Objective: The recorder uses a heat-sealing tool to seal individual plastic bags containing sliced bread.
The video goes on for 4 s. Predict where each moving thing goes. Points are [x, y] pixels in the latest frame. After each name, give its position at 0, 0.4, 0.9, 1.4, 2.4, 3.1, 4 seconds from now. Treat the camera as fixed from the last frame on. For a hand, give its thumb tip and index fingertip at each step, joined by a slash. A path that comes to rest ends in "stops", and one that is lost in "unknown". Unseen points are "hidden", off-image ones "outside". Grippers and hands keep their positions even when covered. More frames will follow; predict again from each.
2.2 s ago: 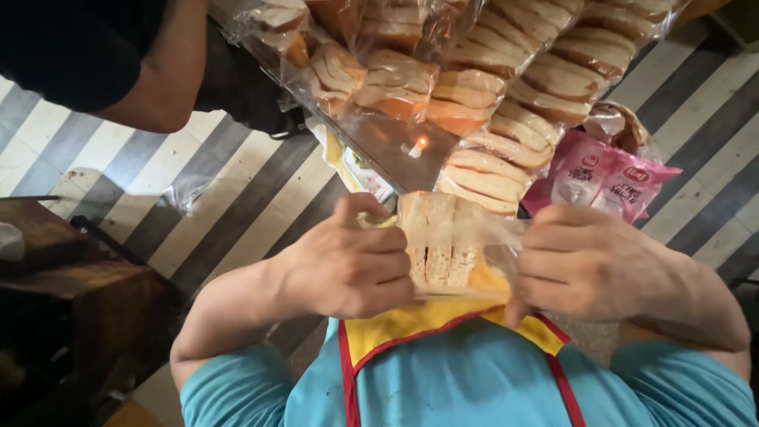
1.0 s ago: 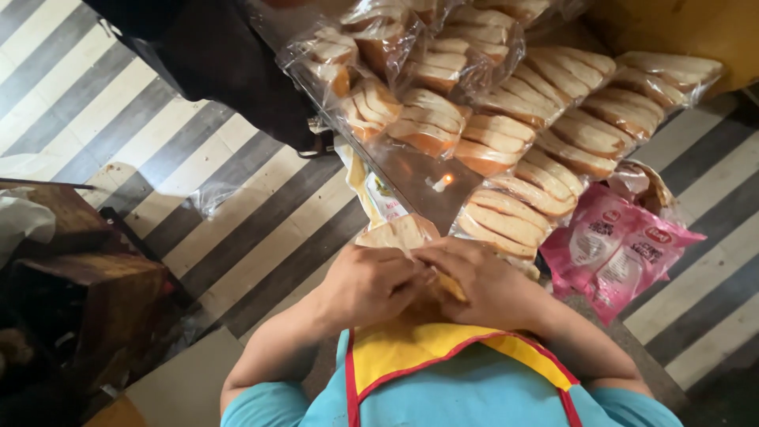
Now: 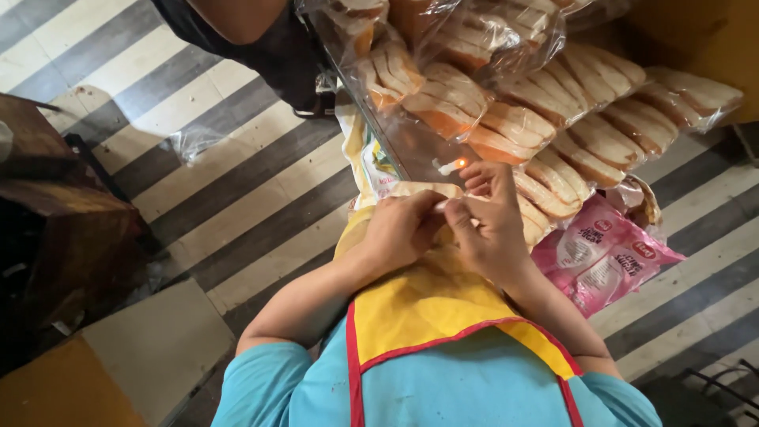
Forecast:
clear bag of sliced bread: [425, 202] [439, 215] [395, 195] [387, 204] [391, 204] [390, 264] [691, 43]
left hand: [442, 216]/[445, 203] [447, 199]/[444, 190] [337, 161]/[380, 161] [332, 202]/[360, 183] [353, 214]/[360, 183] [341, 223]/[341, 230] [361, 192]/[363, 178]
right hand: [440, 209]/[439, 207] [439, 208]/[440, 191] [463, 171]/[457, 179] [443, 178]/[435, 182] [444, 177]/[431, 180] [457, 192]/[444, 203] [731, 67]/[703, 45]

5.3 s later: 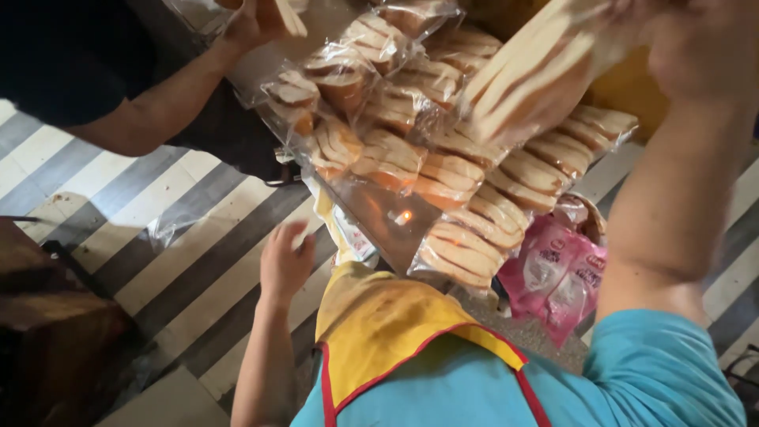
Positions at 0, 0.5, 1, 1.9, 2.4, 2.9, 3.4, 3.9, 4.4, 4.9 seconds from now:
clear bag of sliced bread: [534, 74] [464, 258] [395, 281] [376, 267] [408, 258] [407, 255] [361, 243] [327, 264] [332, 262] [333, 261]
left hand: [309, 236]/[303, 225] [409, 336]/[392, 314] [342, 354]/[332, 354] [383, 319]/[379, 316] [393, 294]/[391, 264] [393, 268]/[380, 263] [309, 200]/[332, 189] [261, 264]/[310, 254] [259, 275]/[307, 253] [300, 286]/[308, 257]
right hand: outside [487, 330]/[489, 321] [421, 344]/[453, 342] [382, 336]/[376, 300] [403, 258]/[396, 267] [389, 285]/[391, 262] [397, 233]/[391, 238] [383, 235]/[372, 240] [390, 233]/[378, 236] [392, 233]/[386, 240]

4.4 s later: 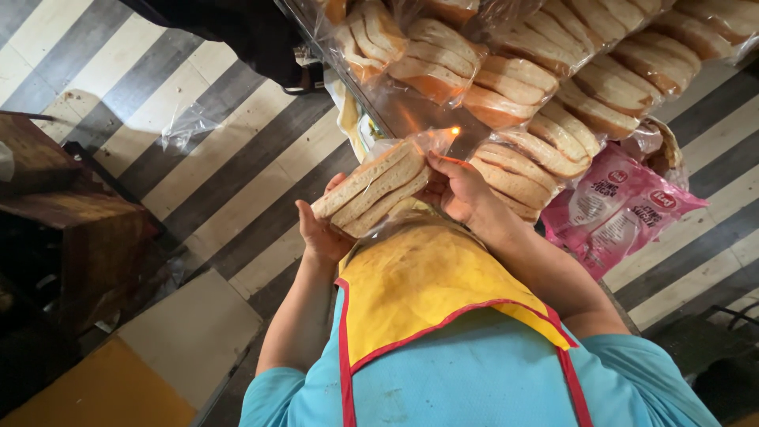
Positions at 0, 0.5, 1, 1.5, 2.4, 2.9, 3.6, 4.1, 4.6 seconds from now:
clear bag of sliced bread: [374, 187] [375, 187] [379, 246] [387, 237] outside stops
clear bag of sliced bread: outside outside outside outside outside outside outside [516, 233] [479, 233]
left hand: [294, 201]/[342, 176] [335, 211]/[343, 181] [306, 230]/[324, 222] [320, 216]/[335, 197] [316, 187]/[318, 181] [305, 218]/[308, 215] [393, 138]/[386, 113] [486, 304]/[463, 280] [426, 284]/[397, 273]
right hand: [433, 153]/[420, 156] [436, 152]/[429, 161] [402, 217]/[397, 192] [425, 180]/[422, 175] outside outside outside [561, 313]/[578, 282] [527, 306]/[561, 290]

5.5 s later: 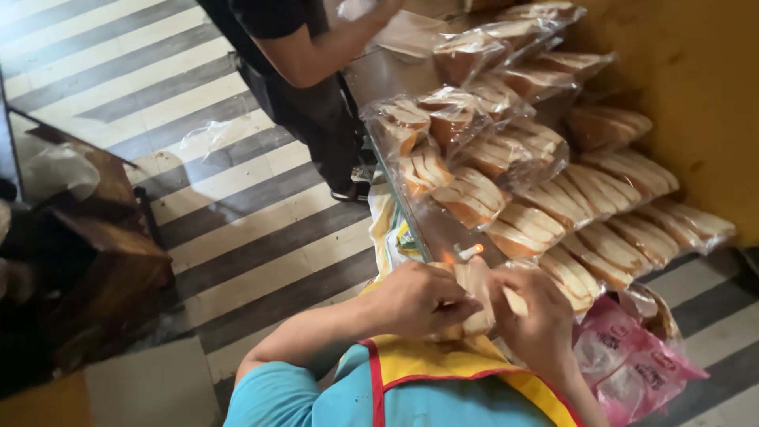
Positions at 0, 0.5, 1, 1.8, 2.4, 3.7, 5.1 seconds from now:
clear bag of sliced bread: [472, 297] [465, 282] [450, 274] [414, 257] [394, 264] [394, 266] [395, 320]
left hand: [475, 318]/[456, 316] [439, 261]/[455, 238] [465, 288]/[470, 262] [396, 205]/[416, 207] [345, 236]/[389, 236] [356, 241]/[387, 236] [365, 261]/[383, 261]
right hand: [488, 285]/[496, 273] [482, 296]/[476, 289] [465, 274]/[463, 272] [471, 238]/[464, 249] [455, 246]/[447, 247] [455, 250]/[445, 250] [462, 259]/[451, 253]

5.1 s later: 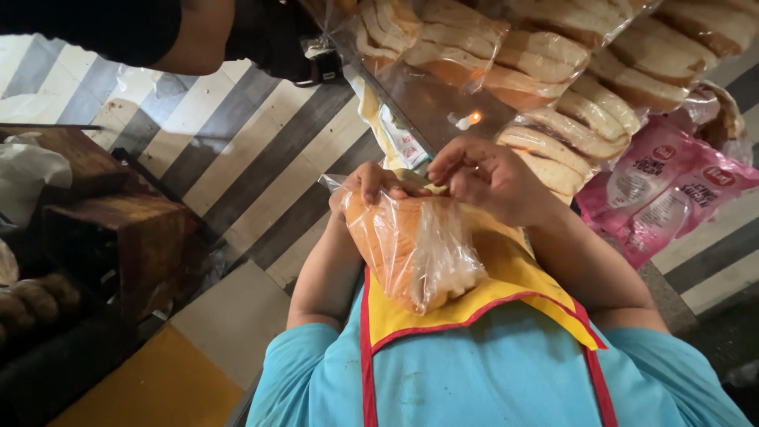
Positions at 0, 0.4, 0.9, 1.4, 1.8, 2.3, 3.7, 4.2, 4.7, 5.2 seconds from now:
clear bag of sliced bread: [409, 247] [433, 190] outside outside stops
clear bag of sliced bread: outside outside outside outside outside [735, 233] [555, 232] [517, 225] [515, 220] [472, 183]
left hand: [342, 213]/[363, 205] [369, 174]/[412, 140] [370, 176]/[379, 160] [355, 183]/[359, 176] [364, 186]/[362, 177] [522, 208]/[528, 145] [489, 260]/[488, 222] [480, 223]/[478, 220] [401, 161]/[406, 157] [479, 195]/[482, 168]
right hand: [451, 177]/[438, 171] [486, 197]/[452, 140] outside outside outside [645, 171]/[634, 163] [518, 258]/[541, 266] [495, 234]/[488, 201] [479, 201]/[477, 192] [479, 193]/[482, 185]

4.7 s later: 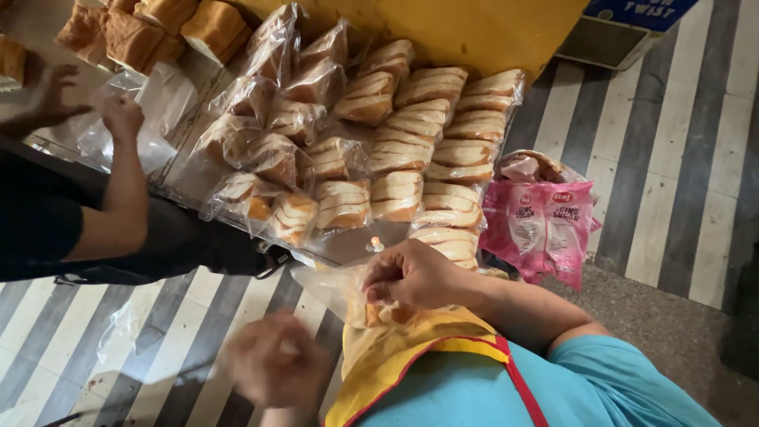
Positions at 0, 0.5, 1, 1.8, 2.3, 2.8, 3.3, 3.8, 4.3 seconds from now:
clear bag of sliced bread: [377, 302] [355, 285] [364, 303] [346, 307] [345, 311] [345, 304] [348, 306] [351, 313] [361, 345]
left hand: [287, 304]/[281, 301] [383, 295]/[375, 276] [361, 283]/[350, 274] [287, 314]/[318, 277] [283, 341]/[315, 300] [304, 327]/[317, 294] [311, 328]/[318, 298] [325, 338]/[313, 308] [301, 319]/[310, 335]
right hand: [371, 301]/[368, 295] [367, 296]/[369, 288] [384, 274]/[377, 263] [386, 247]/[382, 251] [375, 257]/[369, 263] [375, 254]/[368, 260] [377, 257]/[370, 261] [382, 261]/[388, 276] [365, 269]/[368, 285]

